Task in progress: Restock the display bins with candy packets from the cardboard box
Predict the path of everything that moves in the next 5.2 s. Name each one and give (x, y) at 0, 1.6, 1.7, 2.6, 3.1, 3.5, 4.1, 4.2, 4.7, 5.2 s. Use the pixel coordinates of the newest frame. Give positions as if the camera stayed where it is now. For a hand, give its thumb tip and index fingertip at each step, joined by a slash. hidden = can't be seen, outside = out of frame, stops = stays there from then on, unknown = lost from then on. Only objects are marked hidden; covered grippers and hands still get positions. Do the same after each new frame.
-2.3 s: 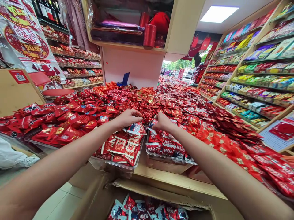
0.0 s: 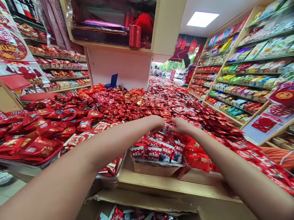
red, white and blue candy packet: hidden (122, 146) (124, 148) (126, 158) (128, 155) (127, 151) (126, 152) (126, 151) (139, 132) (143, 137)
left hand: (157, 131)/(162, 133) (127, 130)/(128, 126) (130, 133)/(130, 129) (133, 139)/(135, 132) (134, 137)/(135, 133) (130, 134)/(131, 130) (130, 135)/(131, 132) (129, 134)/(130, 131) (140, 124)/(143, 116) (144, 134)/(146, 131)

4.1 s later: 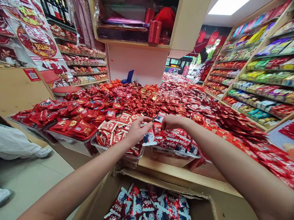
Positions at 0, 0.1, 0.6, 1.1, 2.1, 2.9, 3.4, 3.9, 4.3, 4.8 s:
red, white and blue candy packet: (149, 137) (149, 137) (158, 123) (160, 128) hidden hidden hidden hidden hidden hidden
left hand: (152, 123)/(152, 121) (152, 123)/(152, 120) (159, 115)/(162, 109) (161, 126)/(163, 123) (165, 134)/(163, 131) (173, 142)/(176, 132) (171, 142)/(173, 135) (161, 135)/(168, 128) (160, 134)/(167, 133) (173, 139)/(171, 138)
right hand: (168, 130)/(165, 131) (165, 127)/(162, 129) (171, 119)/(172, 112) (172, 126)/(172, 117) (175, 134)/(176, 135) (176, 133)/(173, 135) (185, 139)/(175, 132) (180, 140)/(174, 138) (178, 138)/(170, 134) (183, 136)/(175, 131)

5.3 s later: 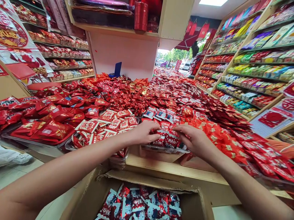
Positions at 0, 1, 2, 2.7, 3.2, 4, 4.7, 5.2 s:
left hand: (161, 136)/(163, 134) (176, 137)/(170, 138) (182, 146)/(167, 139) (177, 146)/(173, 138) (172, 145)/(168, 140) (172, 141)/(172, 136) (175, 143)/(173, 137) (173, 144)/(178, 139)
right hand: (179, 133)/(171, 129) (183, 129)/(176, 125) (179, 133)/(178, 130) (180, 130)/(175, 126) (182, 128)/(178, 128) (178, 136)/(174, 123) (184, 135)/(184, 137) (183, 132)/(179, 132)

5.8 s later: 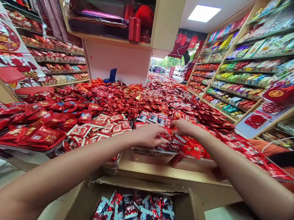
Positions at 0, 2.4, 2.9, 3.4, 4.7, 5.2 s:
red, white and blue candy packet: hidden hidden hidden (113, 210) (125, 121) (133, 111)
red, white and blue candy packet: hidden hidden hidden hidden (179, 144) (166, 115)
left hand: (166, 142)/(168, 139) outside unknown
right hand: (173, 133)/(171, 129) outside outside/(139, 218) unknown

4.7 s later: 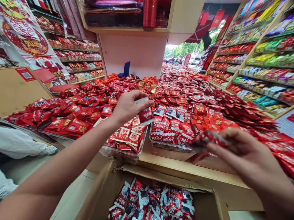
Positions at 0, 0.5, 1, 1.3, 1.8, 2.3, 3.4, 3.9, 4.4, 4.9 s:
red, white and blue candy packet: (146, 114) (151, 103) (161, 104) (160, 101) (152, 96) (154, 96) (161, 110) (159, 110) hidden hidden
red, white and blue candy packet: (209, 140) (187, 108) (189, 111) (187, 109) (191, 108) (203, 108) (173, 111) (168, 110) (167, 110) (171, 111)
left hand: (153, 106)/(149, 103) (153, 98)/(157, 92) (163, 101)/(165, 96) (160, 99)/(162, 95) (150, 92)/(149, 91) (158, 92)/(156, 96) (160, 114)/(159, 111) (160, 116)/(161, 108) (167, 115)/(167, 107) (167, 116)/(167, 110)
right hand: (207, 149)/(210, 141) (187, 104)/(188, 99) (189, 108)/(188, 103) (187, 107)/(187, 102) (190, 105)/(193, 101) (201, 102)/(200, 97) (176, 105)/(176, 104) (167, 106)/(169, 107) (170, 118)/(168, 104) (174, 117)/(172, 106)

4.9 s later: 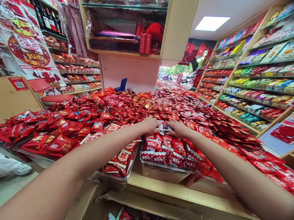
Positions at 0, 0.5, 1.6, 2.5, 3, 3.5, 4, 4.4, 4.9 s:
red, white and blue candy packet: hidden hidden hidden hidden hidden outside (154, 199) (152, 209) (156, 210)
red, white and blue candy packet: hidden hidden hidden hidden hidden outside (167, 219) outside hidden
left hand: (160, 133)/(161, 126) (159, 132)/(160, 126) (157, 131)/(160, 125) (161, 150)/(163, 144) outside outside (160, 203)/(162, 197) (161, 215)/(161, 203) (159, 219)/(167, 209)
right hand: (167, 134)/(165, 122) (170, 135)/(166, 123) (177, 132)/(168, 125) outside unknown

